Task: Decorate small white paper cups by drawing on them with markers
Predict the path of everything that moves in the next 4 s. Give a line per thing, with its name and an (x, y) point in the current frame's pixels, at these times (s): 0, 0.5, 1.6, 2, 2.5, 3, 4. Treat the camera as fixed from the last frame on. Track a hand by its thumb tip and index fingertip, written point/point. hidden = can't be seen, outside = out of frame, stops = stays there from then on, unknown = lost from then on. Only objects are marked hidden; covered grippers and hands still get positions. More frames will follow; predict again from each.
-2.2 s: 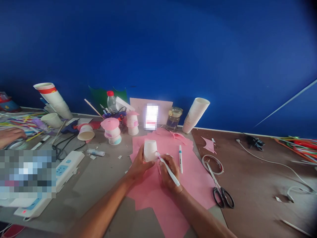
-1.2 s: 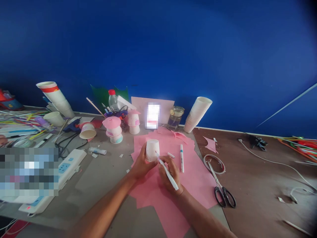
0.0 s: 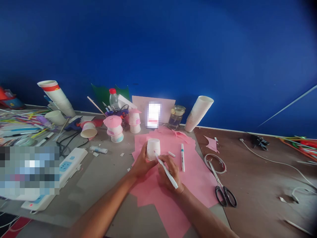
white marker with pink tip: (168, 173) (169, 172) (172, 172) (173, 171) (174, 169) (173, 172) (172, 173)

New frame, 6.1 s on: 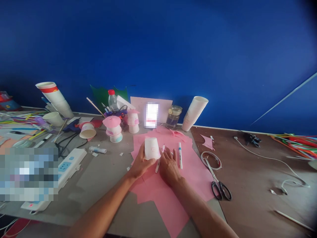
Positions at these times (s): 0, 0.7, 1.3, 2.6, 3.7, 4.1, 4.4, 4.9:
white marker with blue band: (180, 156) (180, 156) (179, 145) (171, 153) (167, 160) (169, 159) (168, 157) (167, 153)
clear cap of blue marker: (180, 145) (180, 145) (179, 144) (177, 142) (167, 147) (167, 145) (167, 142) (173, 141)

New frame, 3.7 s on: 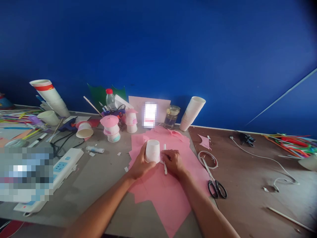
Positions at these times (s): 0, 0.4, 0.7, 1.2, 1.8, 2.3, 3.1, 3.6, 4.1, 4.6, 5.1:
small white paper cup: (153, 151) (153, 150) (152, 151) (151, 148) (152, 150) (162, 163) (147, 145) (146, 147) (144, 147) (146, 148) (147, 147)
white marker with blue band: (165, 160) (167, 159) (166, 156) (165, 153) (177, 154) (175, 155) (170, 156) (181, 150) (182, 150) (180, 150) (174, 153)
clear cap of blue marker: (165, 147) (165, 144) (165, 142) (170, 141) (171, 141) (174, 140) (165, 143) (175, 139) (169, 141) (167, 140) (162, 143)
left hand: (156, 161)/(152, 142) (155, 161)/(151, 142) (155, 160)/(153, 143) (154, 158)/(151, 142) (155, 160)/(152, 143) (159, 173)/(158, 150) (147, 153)/(147, 140) (138, 151)/(147, 146) (135, 150)/(147, 148) (137, 150)/(148, 150) (140, 150)/(149, 149)
right hand: (165, 155)/(160, 154) (166, 153)/(162, 152) (167, 152)/(162, 150) (168, 153)/(165, 148) (172, 149)/(172, 147) (168, 150)/(168, 146) (163, 160)/(161, 153) (172, 149)/(172, 143) (173, 151)/(172, 144) (172, 152)/(171, 145) (167, 155)/(165, 150)

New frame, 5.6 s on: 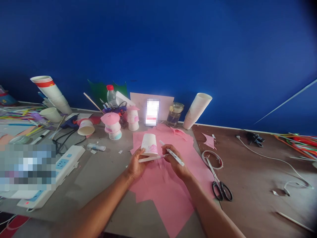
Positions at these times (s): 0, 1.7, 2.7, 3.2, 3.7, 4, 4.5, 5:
small white paper cup: (150, 145) (143, 140) (152, 148) (147, 145) (150, 148) stops
white marker with pink tip: (153, 158) (159, 153) (164, 161) stops
clear cap of blue marker: (162, 143) (172, 140) (172, 140) (171, 140) (165, 143) (158, 161) (161, 162) (162, 163)
left hand: (145, 148)/(149, 149) (144, 146)/(145, 137) (156, 157)/(156, 146) (153, 152)/(148, 143) (151, 155)/(145, 138) (159, 168)/(158, 152) (164, 164)/(164, 170) (164, 162)/(165, 170)
right hand: (166, 156)/(162, 150) (173, 151)/(171, 144) (167, 156)/(166, 148) (170, 152)/(168, 146) (167, 156)/(164, 149) (171, 151)/(166, 159) (170, 149)/(168, 159) (169, 149)/(169, 159)

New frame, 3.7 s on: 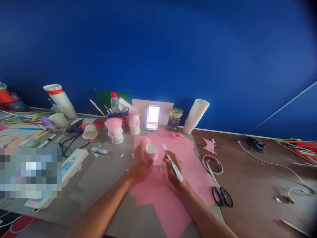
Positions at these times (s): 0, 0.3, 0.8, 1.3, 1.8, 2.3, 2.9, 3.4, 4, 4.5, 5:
white marker with blue band: (173, 164) (176, 160) (176, 158) (175, 157) (194, 147) (183, 153) (169, 160) (169, 161) (177, 161) (173, 162) (172, 163)
clear cap of blue marker: (164, 147) (158, 164) (161, 165) (162, 166) hidden hidden (134, 154) stops
left hand: (152, 158)/(146, 142) (159, 171)/(158, 155) (163, 168)/(163, 174) (163, 165)/(165, 174) (167, 174)/(166, 190) (140, 147)/(141, 146) (152, 158)/(148, 141) (152, 160)/(145, 141) (150, 161)/(147, 144) stops
right hand: (167, 160)/(164, 153) (170, 155)/(166, 163) (169, 153)/(168, 162) (169, 153)/(168, 162) (189, 144)/(190, 151) (177, 146)/(174, 144) (164, 157)/(161, 152) (163, 159)/(162, 151) (165, 157)/(164, 157) (162, 159)/(160, 158) (161, 160)/(159, 158)

